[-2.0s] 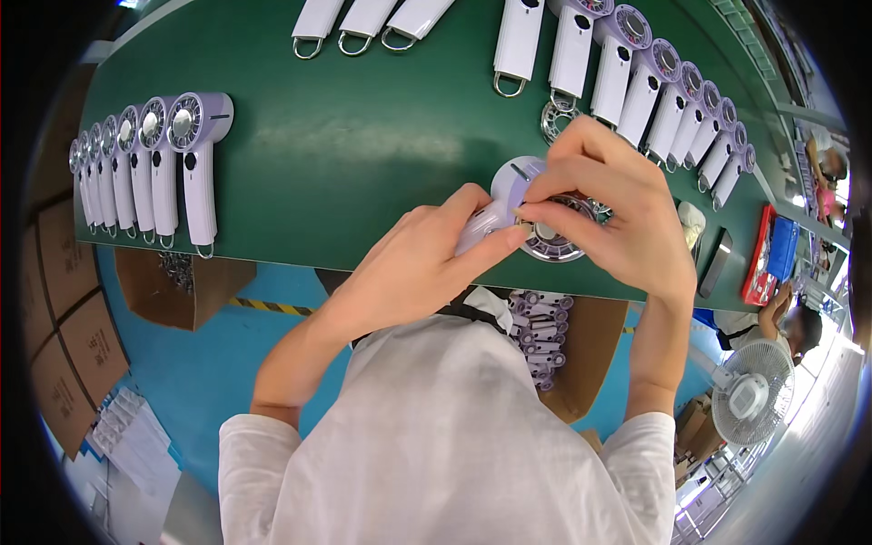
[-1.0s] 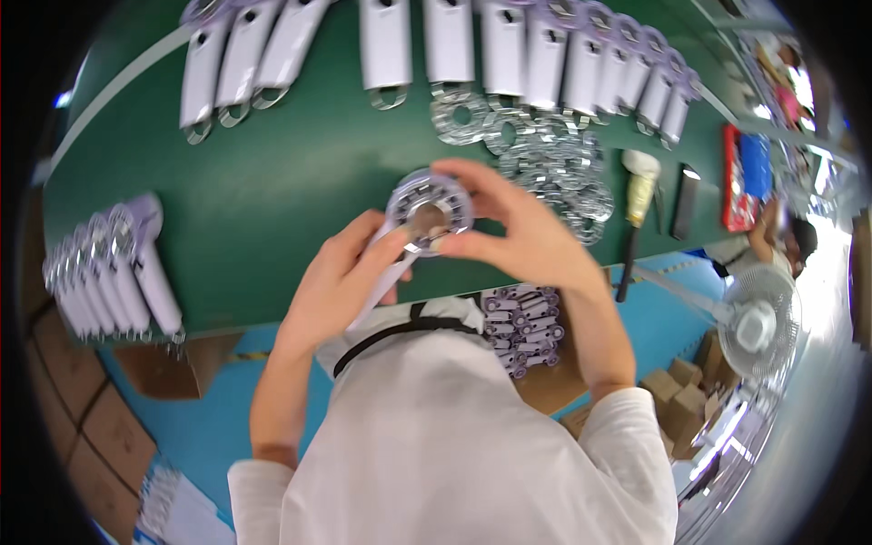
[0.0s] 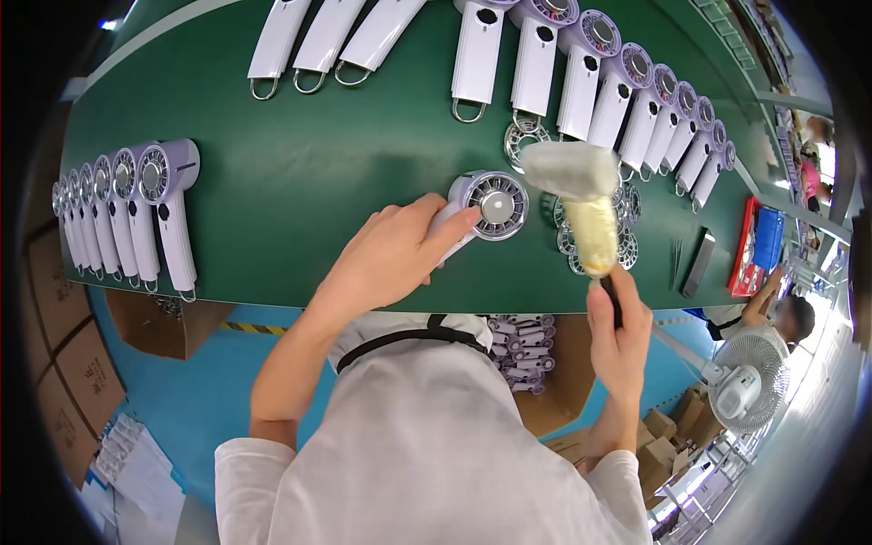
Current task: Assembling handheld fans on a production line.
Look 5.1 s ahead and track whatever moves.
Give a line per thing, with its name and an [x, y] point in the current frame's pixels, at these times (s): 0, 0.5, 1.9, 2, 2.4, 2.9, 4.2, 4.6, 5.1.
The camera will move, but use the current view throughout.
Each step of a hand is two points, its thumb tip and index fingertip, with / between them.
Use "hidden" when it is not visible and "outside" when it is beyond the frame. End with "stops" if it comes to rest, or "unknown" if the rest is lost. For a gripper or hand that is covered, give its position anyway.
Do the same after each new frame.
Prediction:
lilac handheld fan: [452, 229] [454, 229] [452, 231] [451, 233] [452, 230] [451, 230] [340, 196] [220, 217] [204, 204]
chrome grille ring: [497, 206] [497, 209] [490, 204] [489, 206] [491, 203] [491, 208] [358, 180] [209, 180] [197, 176]
tape-wrapped mallet: [590, 232] [557, 229] [592, 279] [578, 282] [586, 258] [552, 236] [651, 226] [633, 207] [675, 253]
left hand: [470, 216]/[444, 240] [470, 217]/[441, 243] [468, 212]/[441, 242] [467, 212]/[440, 243] [468, 212]/[442, 241] [468, 216]/[444, 240] [357, 219]/[331, 182] [244, 211]/[204, 213] [217, 210]/[165, 211]
right hand: [594, 288]/[599, 257] [577, 280]/[585, 246] [575, 317]/[589, 287] [569, 322]/[584, 291] [571, 300]/[589, 268] [554, 284]/[567, 253] [613, 264]/[611, 252] [600, 252]/[600, 233] [640, 279]/[644, 269]

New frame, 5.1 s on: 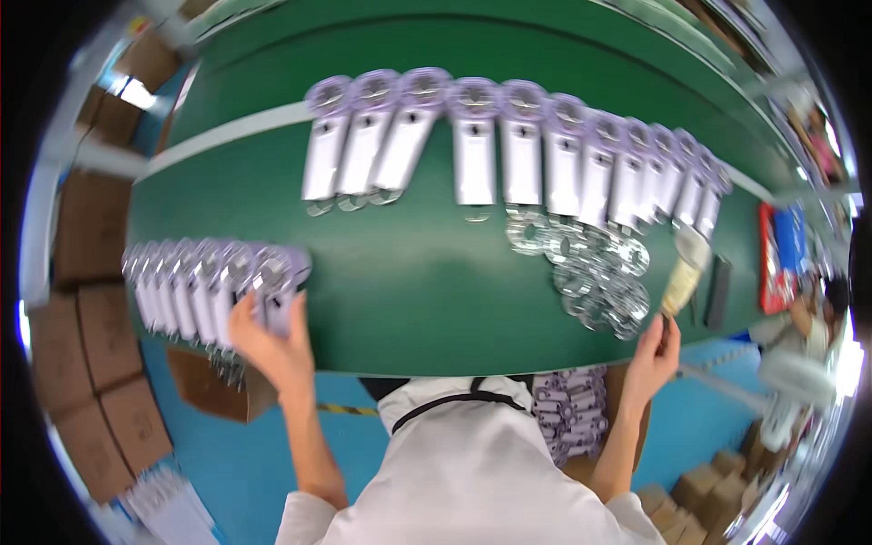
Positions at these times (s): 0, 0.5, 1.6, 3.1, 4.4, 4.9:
tape-wrapped mallet: [679, 289] [680, 292] [648, 300] [648, 300] [671, 298] [570, 283]
lilac handheld fan: [324, 140] [313, 146] [444, 284] [478, 311] [458, 314] [469, 307]
chrome grille ring: hidden hidden [516, 283] [512, 316] [482, 294] [497, 286]
left hand: [291, 298]/[248, 295] [314, 129]/[302, 145] [454, 298]/[446, 281] [479, 325]/[463, 326] [460, 300]/[455, 321] [476, 294]/[466, 322]
right hand: [655, 322]/[660, 312] [663, 310]/[680, 303] [526, 283]/[530, 262] [510, 307]/[509, 290] [663, 328]/[675, 327] [584, 327]/[589, 293]

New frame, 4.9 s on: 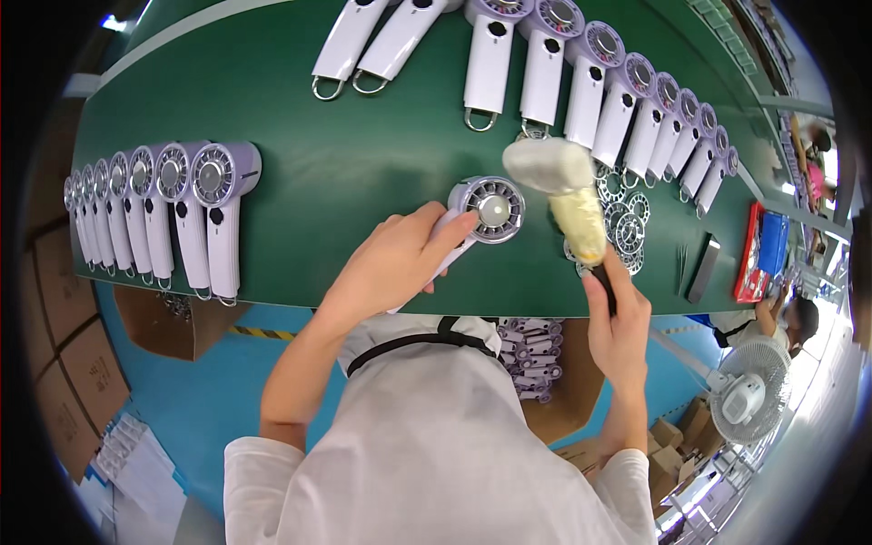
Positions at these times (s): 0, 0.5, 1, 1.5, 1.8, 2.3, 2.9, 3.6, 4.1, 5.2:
lilac handheld fan: [223, 218] [223, 218] [223, 218] [223, 218] [223, 218] [223, 218] [223, 218] [223, 218] [225, 222] [204, 219]
chrome grille ring: [213, 176] [213, 176] [213, 176] [213, 176] [213, 176] [213, 176] [213, 176] [213, 176] [214, 177] [192, 181]
tape-wrapped mallet: [579, 222] [598, 237] [566, 268] [568, 279] [685, 253] [677, 245] [669, 237] [657, 226] stops
lilac handheld fan: [454, 232] [457, 233] [452, 238] [448, 234] [396, 182] [92, 73] [96, 112] [99, 106] stops
chrome grille ring: [493, 210] [496, 211] [489, 210] [488, 206] [422, 156] hidden [94, 91] [96, 80] stops
lilac handheld fan: [188, 214] [188, 214] [188, 214] [188, 214] [188, 214] [188, 214] [188, 214] [188, 214] [188, 214] [163, 198]
lilac handheld fan: [154, 211] [154, 211] [154, 211] [154, 211] [154, 211] [154, 211] [154, 211] [154, 211] [154, 211] [141, 191]
left hand: [470, 216]/[449, 248] [470, 217]/[447, 249] [466, 216]/[444, 249] [465, 212]/[440, 248] [409, 224]/[358, 177] [114, 47]/[102, 58] [109, 100]/[97, 109] [103, 188]/[87, 188] [104, 189]/[97, 193] [99, 192]/[81, 199]
right hand: [587, 275]/[598, 238] [595, 287]/[608, 251] [568, 308]/[581, 278] [563, 318]/[572, 291] [658, 287]/[666, 280] [664, 276]/[677, 274] [667, 282]/[679, 282] [299, 270]/[265, 212] [262, 224]/[221, 191] [236, 226]/[206, 192]

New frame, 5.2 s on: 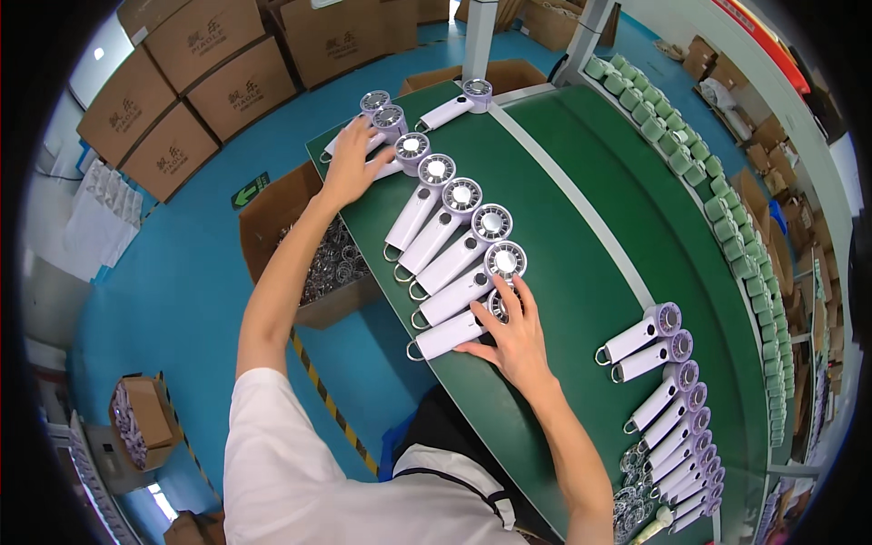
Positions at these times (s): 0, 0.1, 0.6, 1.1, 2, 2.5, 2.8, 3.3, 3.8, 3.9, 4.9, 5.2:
lilac handheld fan: [467, 324] [464, 326] [457, 315] [466, 315] [488, 290] [551, 235] [541, 177] [507, 148] [493, 150] stops
chrome grille ring: [501, 307] [500, 306] [492, 297] [500, 293] [522, 278] [579, 223] [566, 167] [530, 135] hidden hidden hidden hidden
lilac handheld fan: [640, 335] [640, 335] [640, 335] [640, 335] [640, 335] [640, 335] [640, 335] [640, 335] [640, 335] [640, 335] [637, 338] [627, 360]
lilac handheld fan: [473, 282] [472, 284] [467, 275] [468, 274] [466, 266] [529, 212] [518, 161] [486, 133] hidden hidden hidden hidden
lilac handheld fan: [463, 249] [463, 250] [459, 240] [458, 237] [459, 229] [518, 185] [502, 140] [468, 116] hidden hidden hidden hidden
lilac handheld fan: [439, 226] [439, 228] [439, 212] [432, 209] [425, 202] stops
lilac handheld fan: [420, 203] [419, 204] [415, 184] [408, 178] [400, 180] [400, 180] [400, 180] hidden hidden hidden hidden hidden
left hand: [387, 151]/[371, 125] [391, 170]/[383, 144] [446, 230]/[445, 191] [434, 226]/[442, 189] [458, 321]/[447, 251] [525, 255]/[507, 200] [521, 198]/[496, 148] [487, 170]/[466, 125] [470, 162]/[461, 143] [445, 141]/[437, 119] [614, 313]/[606, 296] [595, 339]/[582, 319]
right hand: [463, 346]/[479, 308] [462, 345]/[478, 307] [450, 334]/[468, 297] [462, 333]/[475, 297] [517, 317]/[546, 288] [552, 337]/[569, 325] [549, 337]/[566, 325] [545, 334]/[561, 323] [535, 350]/[557, 340] [550, 392]/[576, 383] [676, 513]/[692, 514] [684, 523]/[697, 525]

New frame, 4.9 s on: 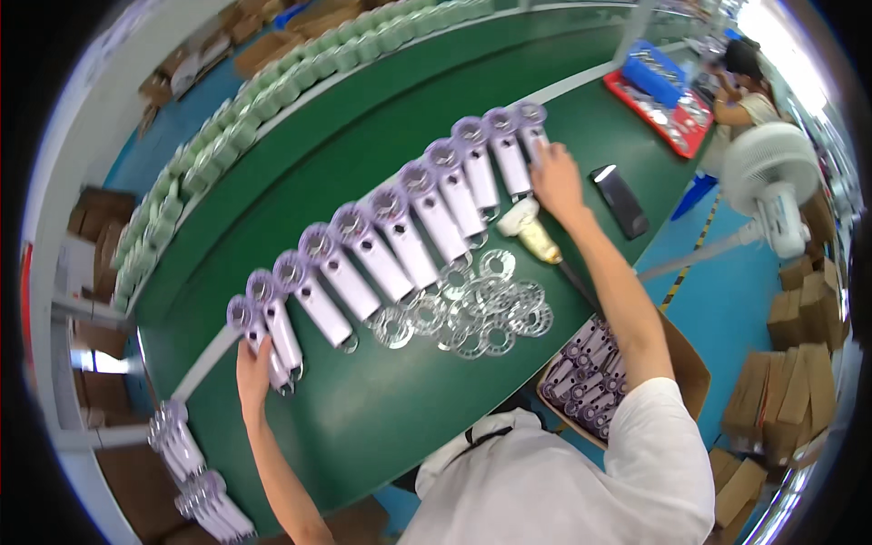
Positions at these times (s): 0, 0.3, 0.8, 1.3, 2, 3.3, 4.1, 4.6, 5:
lilac handheld fan: [262, 343] [273, 367] [349, 421] [349, 418] [336, 419] [335, 416] [326, 434] [333, 431] [365, 424]
chrome grille ring: [392, 327] [392, 327] [393, 324] [398, 381] [351, 406] [351, 406] [351, 406] [362, 398] [344, 429]
left hand: [266, 336]/[260, 334] [283, 364]/[275, 366] [378, 420]/[356, 419] [377, 411]/[369, 403] [364, 409]/[355, 402] [377, 409]/[364, 407] [350, 420]/[346, 415] [361, 416]/[356, 411] [398, 423]/[385, 410]
right hand: [537, 166]/[541, 141] [552, 152]/[561, 129] [420, 340]/[411, 323] [427, 361]/[411, 353] [381, 366]/[367, 352] [370, 397]/[341, 356] [378, 371]/[373, 337] [389, 366]/[382, 354] [366, 398]/[357, 391]

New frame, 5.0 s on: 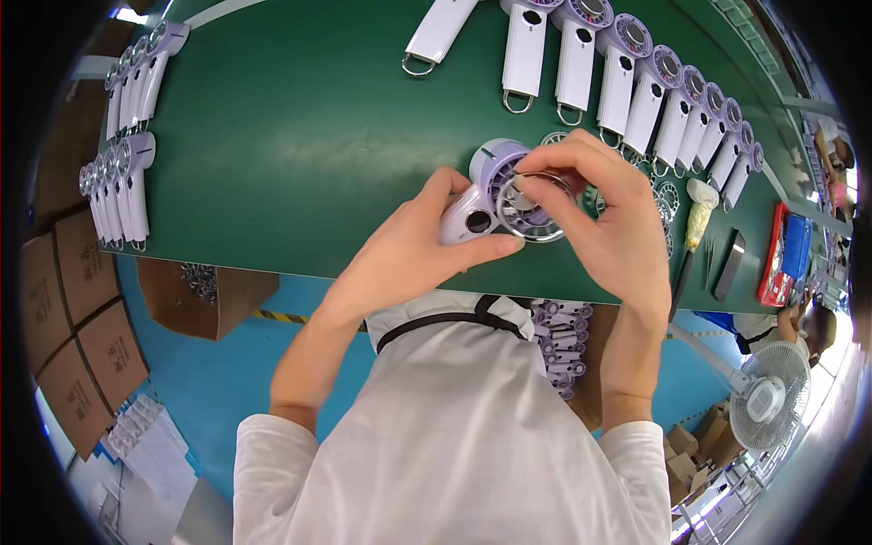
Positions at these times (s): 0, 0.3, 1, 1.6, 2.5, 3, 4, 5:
tape-wrapped mallet: [695, 232] [695, 232] [695, 232] [695, 232] [695, 232] [695, 232] [595, 207] [605, 213]
chrome grille ring: [535, 207] [535, 211] [534, 215] [525, 232] [522, 217] [537, 209] [529, 190] [529, 191]
left hand: [519, 245]/[471, 208] [513, 248]/[473, 209] [507, 225]/[486, 222] [508, 237]/[476, 221] [495, 230]/[474, 223] [494, 215]/[478, 210] [506, 198]/[477, 224] [500, 200]/[477, 219]
right hand: [530, 185]/[529, 168] [523, 192]/[516, 171] [518, 194]/[524, 173] [525, 206]/[527, 198] [497, 192]/[518, 121] [521, 239]/[534, 151] [612, 261]/[617, 232] [609, 261]/[616, 232]

